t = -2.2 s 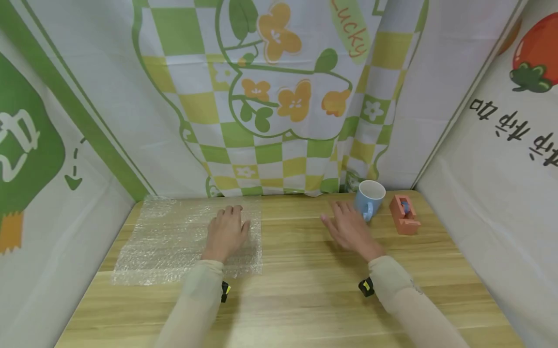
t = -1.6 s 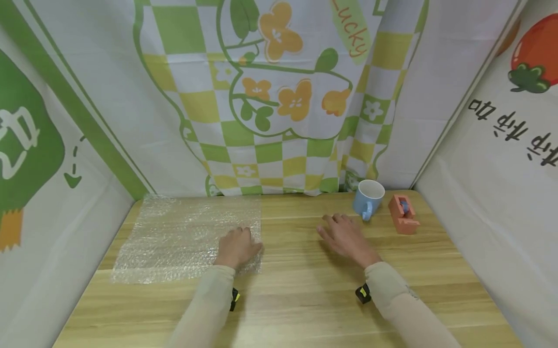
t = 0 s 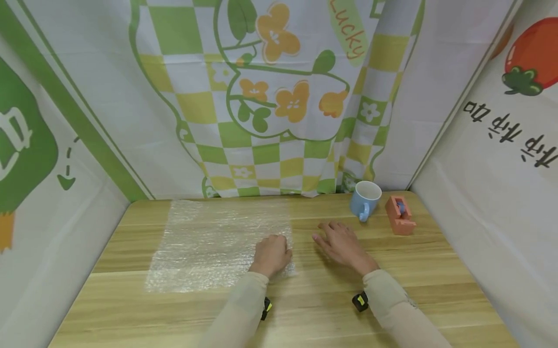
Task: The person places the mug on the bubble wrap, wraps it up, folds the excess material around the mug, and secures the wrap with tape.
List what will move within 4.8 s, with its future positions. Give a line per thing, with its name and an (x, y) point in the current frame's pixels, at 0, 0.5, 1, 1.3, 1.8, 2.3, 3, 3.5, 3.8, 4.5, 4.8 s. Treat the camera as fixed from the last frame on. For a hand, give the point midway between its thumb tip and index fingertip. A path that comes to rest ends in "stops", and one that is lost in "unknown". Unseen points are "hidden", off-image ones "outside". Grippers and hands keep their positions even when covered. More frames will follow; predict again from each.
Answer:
clear bubble wrap sheet: (224, 244) (229, 243) (230, 243) (229, 243) (245, 243) (270, 248) (284, 245) (289, 244) stops
left hand: (279, 252) (276, 247) (248, 244) (236, 247) (226, 249) (228, 256) (237, 260) (243, 260) stops
right hand: (308, 229) (301, 235) (288, 245) (285, 252) (302, 250) (326, 247) (339, 250) (346, 237) (352, 217) (351, 206) (352, 207)

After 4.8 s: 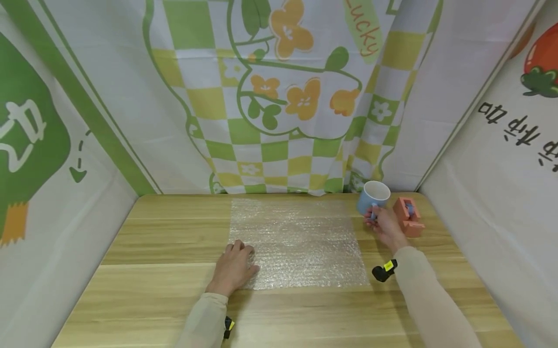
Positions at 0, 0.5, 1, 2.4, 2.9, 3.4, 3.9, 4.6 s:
light blue mug: (374, 198) (374, 185) (349, 186) (295, 224) stops
right hand: (360, 207) (364, 199) (342, 206) (290, 241) stops

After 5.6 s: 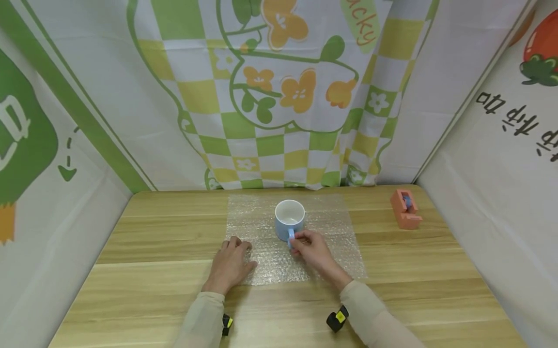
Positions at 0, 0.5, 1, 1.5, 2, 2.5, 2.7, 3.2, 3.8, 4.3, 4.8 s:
clear bubble wrap sheet: (292, 238) (292, 238) (292, 238) (292, 238) (292, 238) (294, 241) (294, 241) (292, 242) (279, 240) stops
right hand: (284, 239) (301, 252) (325, 269) (332, 266) (336, 256) (342, 257) (343, 257) (336, 240) (301, 210) (278, 200) (273, 204)

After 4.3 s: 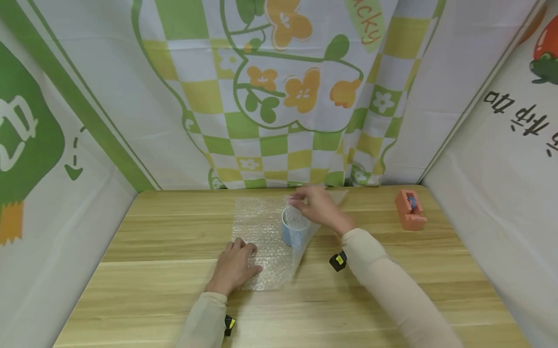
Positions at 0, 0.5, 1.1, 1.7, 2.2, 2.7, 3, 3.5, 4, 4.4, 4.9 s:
left hand: (252, 257) (252, 257) (252, 257) (252, 257) (250, 248) (236, 218) (231, 209) (247, 205) (263, 202) (270, 202) (277, 210)
right hand: (282, 201) (276, 204) (275, 204) (274, 217) (274, 220) (274, 219) (273, 219) (274, 219) (274, 219) (273, 218) (280, 215)

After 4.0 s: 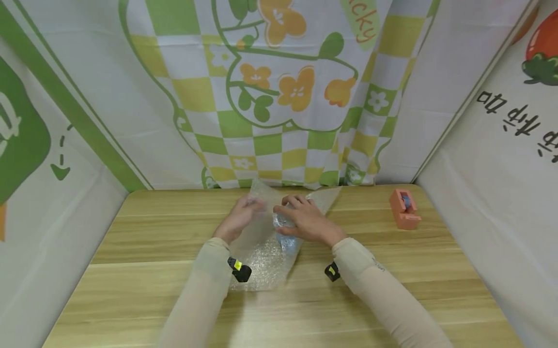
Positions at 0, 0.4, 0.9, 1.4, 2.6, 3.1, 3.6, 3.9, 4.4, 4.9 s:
clear bubble wrap sheet: (276, 237) (278, 237) (280, 238) (284, 238) (293, 231) (292, 228) (296, 230) stops
light blue mug: (288, 227) (288, 227) (288, 227) (291, 227) (294, 222) (296, 218) (301, 220) stops
left hand: (257, 202) (264, 202) (271, 210) (280, 220) (287, 210) (291, 218) stops
right hand: (268, 219) (268, 218) (275, 215) (290, 203) (301, 226) (302, 226) (310, 218) (308, 225) (311, 236) (309, 234)

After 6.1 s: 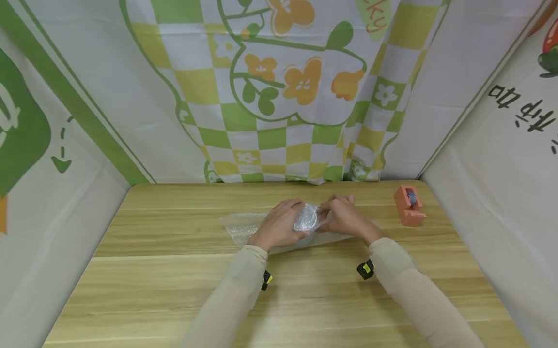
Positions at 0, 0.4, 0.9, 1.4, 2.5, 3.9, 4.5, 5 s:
right hand: (308, 223) (308, 224) (308, 225) (306, 220) (308, 218) (315, 209) (309, 207) (313, 211)

